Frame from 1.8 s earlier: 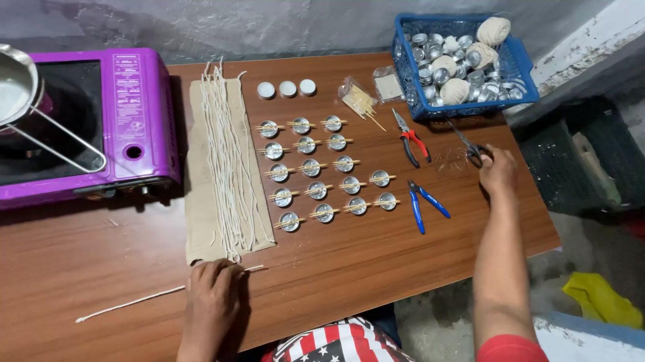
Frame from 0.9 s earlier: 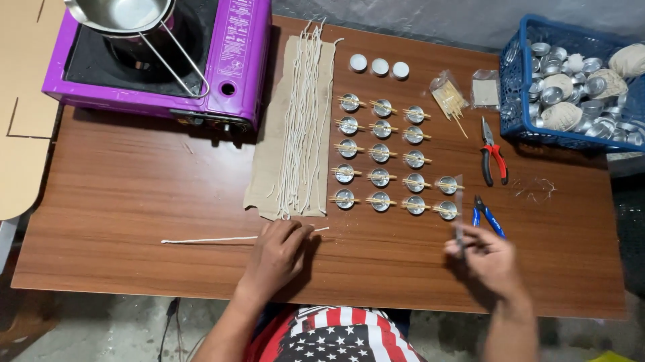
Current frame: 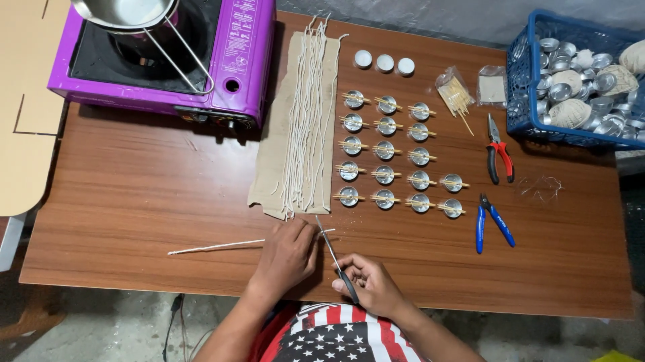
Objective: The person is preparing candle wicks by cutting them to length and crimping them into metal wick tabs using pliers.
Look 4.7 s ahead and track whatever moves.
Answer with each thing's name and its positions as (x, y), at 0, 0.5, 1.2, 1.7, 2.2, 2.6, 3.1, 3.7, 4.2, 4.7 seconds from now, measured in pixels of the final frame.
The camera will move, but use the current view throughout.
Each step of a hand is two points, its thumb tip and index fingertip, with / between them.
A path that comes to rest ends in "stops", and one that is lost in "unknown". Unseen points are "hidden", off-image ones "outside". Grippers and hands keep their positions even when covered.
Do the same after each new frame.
black-handled scissors: (338, 264) (334, 265) (333, 263) (482, 204) (530, 196) (526, 194) (532, 199) stops
long white wick string: (247, 242) (248, 250) (245, 247) (225, 226) stops
left hand: (315, 237)/(312, 237) (317, 240)/(314, 242) (316, 239)/(312, 241) (312, 202)/(307, 199) (302, 200)/(304, 198) (310, 230)/(321, 227) (327, 240)/(323, 238) stops
right hand: (334, 283)/(333, 270) (328, 282)/(327, 268) (328, 283)/(331, 271) (487, 234)/(490, 209) (541, 214)/(539, 198) (540, 212)/(533, 198) (474, 119)/(468, 121) (466, 109)/(463, 111) (460, 107)/(462, 107) (464, 112)/(465, 113)

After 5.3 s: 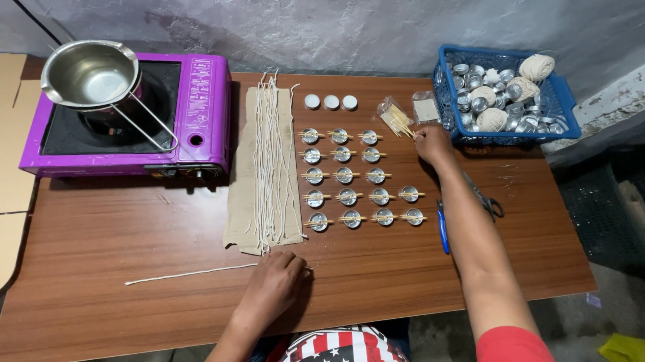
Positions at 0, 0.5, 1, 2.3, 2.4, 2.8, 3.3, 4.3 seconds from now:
pair of wooden toothpicks: (411, 132) (419, 134) (335, 205) (327, 220) (327, 221) (326, 222) (325, 222) (329, 236)
left hand: (305, 270)/(298, 271) (311, 266)/(305, 262) (332, 211)/(326, 201) (327, 220)/(325, 218) (323, 220)/(322, 216) (328, 222)/(325, 218) (319, 220)/(318, 213) (323, 243)/(326, 235)
right hand: (417, 136)/(413, 139) (427, 141)/(426, 146) (347, 212)/(343, 207) (331, 233)/(331, 220) (331, 232)/(330, 222) (334, 232)/(331, 222) (338, 231)/(339, 218) (338, 239)/(337, 237)

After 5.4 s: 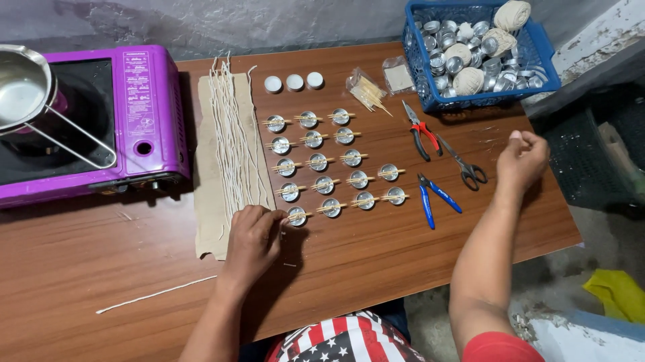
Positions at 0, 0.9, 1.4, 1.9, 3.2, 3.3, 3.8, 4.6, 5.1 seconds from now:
pair of wooden toothpicks: (285, 220) (287, 219) (296, 224) (289, 223) (300, 242) (275, 233) (255, 219) (259, 239) (301, 237)
thin metal wire: (491, 139) (495, 153) (350, 208) (343, 206) (357, 184) (360, 182) (370, 174) (364, 200) (357, 223)
left hand: (283, 222)/(284, 214) (289, 223)/(288, 217) (296, 228)/(296, 225) (289, 223)/(290, 221) (299, 244)/(301, 243) (276, 234)/(276, 230) (255, 221)/(254, 222) (259, 244)/(259, 244) (302, 243)/(304, 242)
right hand: (519, 135)/(522, 134) (519, 127)/(523, 120) (343, 194)/(342, 181) (325, 193)/(325, 185) (360, 173)/(361, 168) (372, 168)/(372, 165) (387, 165)/(385, 163) (374, 178)/(375, 175) (357, 187)/(358, 184)

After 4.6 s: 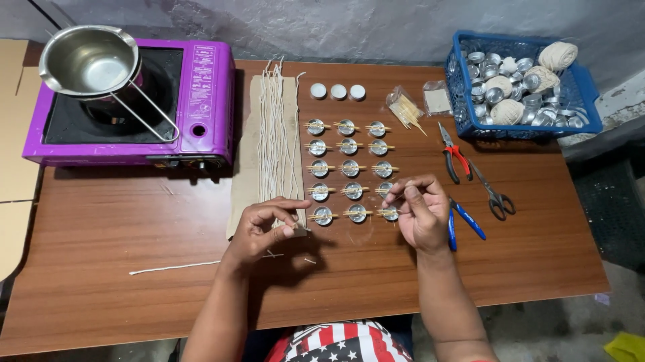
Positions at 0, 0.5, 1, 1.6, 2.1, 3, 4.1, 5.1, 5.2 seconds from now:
pair of wooden toothpicks: (296, 225) (333, 231) (349, 238) (345, 248) (334, 236) (331, 235) (348, 250) (334, 239) (337, 242)
thin metal wire: (395, 207) (384, 229) (376, 235) (361, 245) (356, 245) (354, 236) (350, 228) (345, 245) (346, 247)
left hand: (296, 230)/(295, 230) (334, 236)/(335, 236) (344, 248)/(346, 244) (342, 250)/(341, 249) (333, 242)/(332, 240) (331, 238)/(331, 237) (342, 256)/(345, 247) (332, 244)/(332, 243) (335, 247)/(336, 245)
right hand: (410, 187)/(411, 183) (392, 193)/(394, 189) (385, 208)/(387, 205) (367, 249)/(346, 212) (362, 240)/(358, 235) (355, 225)/(351, 223) (353, 217)/(354, 216) (351, 243)/(342, 233) (348, 241)/(342, 233)

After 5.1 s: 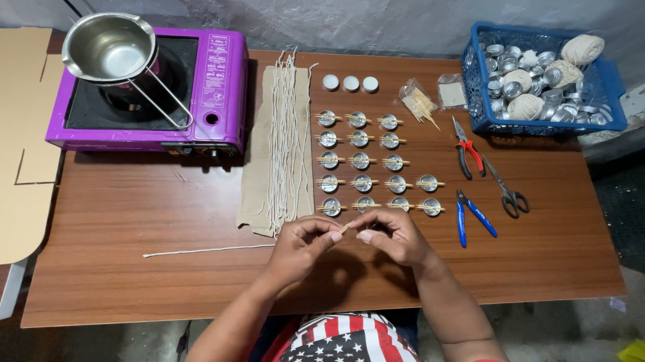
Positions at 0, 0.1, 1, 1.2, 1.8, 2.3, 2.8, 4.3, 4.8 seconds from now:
pair of wooden toothpicks: (344, 230) (346, 234) (351, 218) (353, 219) (352, 229) (351, 265) (339, 244) (338, 225) (348, 261)
thin metal wire: (354, 236) (355, 239) hidden hidden (355, 251) (358, 263) (342, 246) (343, 253) (355, 257)
left hand: (341, 235)/(341, 234) (344, 239)/(345, 236) (351, 224)/(351, 216) (349, 224)/(350, 217) (345, 232)/(347, 229) (341, 269)/(340, 269) (334, 247)/(334, 243) (330, 228)/(332, 227) (338, 264)/(338, 265)
right hand: (360, 235)/(351, 225) (357, 233)/(352, 225) (353, 224)/(355, 219) (352, 226)/(355, 222) (349, 238)/(352, 233) (354, 264)/(359, 264) (346, 248)/(347, 243) (347, 242)/(343, 240) (353, 247)/(343, 246)

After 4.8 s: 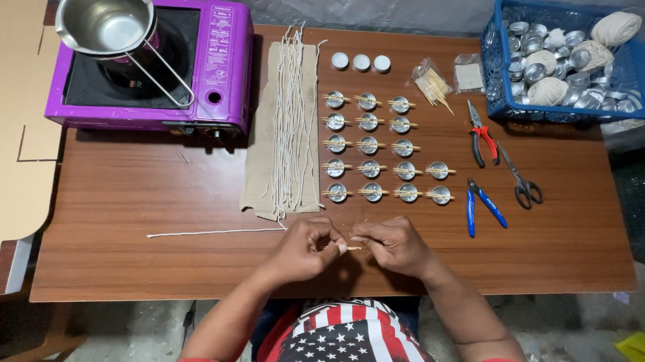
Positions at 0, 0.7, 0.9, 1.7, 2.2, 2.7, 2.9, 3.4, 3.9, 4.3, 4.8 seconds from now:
pair of wooden toothpicks: (351, 248) (352, 236) (355, 254) (357, 240) (353, 253) (354, 235) (357, 250) (345, 246) (362, 231) (378, 242) (353, 193)
thin metal wire: (358, 244) (354, 253) (360, 259) (354, 259) (357, 252) (351, 249) (358, 264) (357, 239) (362, 236) (389, 259) (361, 197)
left hand: (341, 251)/(340, 252) (346, 240)/(348, 239) (347, 259)/(346, 259) (349, 242)/(350, 243) (345, 261)/(341, 263) (345, 239)/(350, 233) (348, 250)/(349, 247) (342, 249)/(339, 248) (358, 237)/(361, 232) (372, 243)/(373, 241) (346, 200)/(348, 196)
right hand: (356, 234)/(346, 233) (354, 244)/(350, 241) (360, 246)/(352, 246) (356, 250)/(352, 245) (359, 252)/(367, 253) (353, 245)/(352, 245) (356, 252)/(353, 252) (352, 252)/(366, 255) (360, 241)/(358, 241) (448, 215)/(445, 206) (482, 207)/(490, 190)

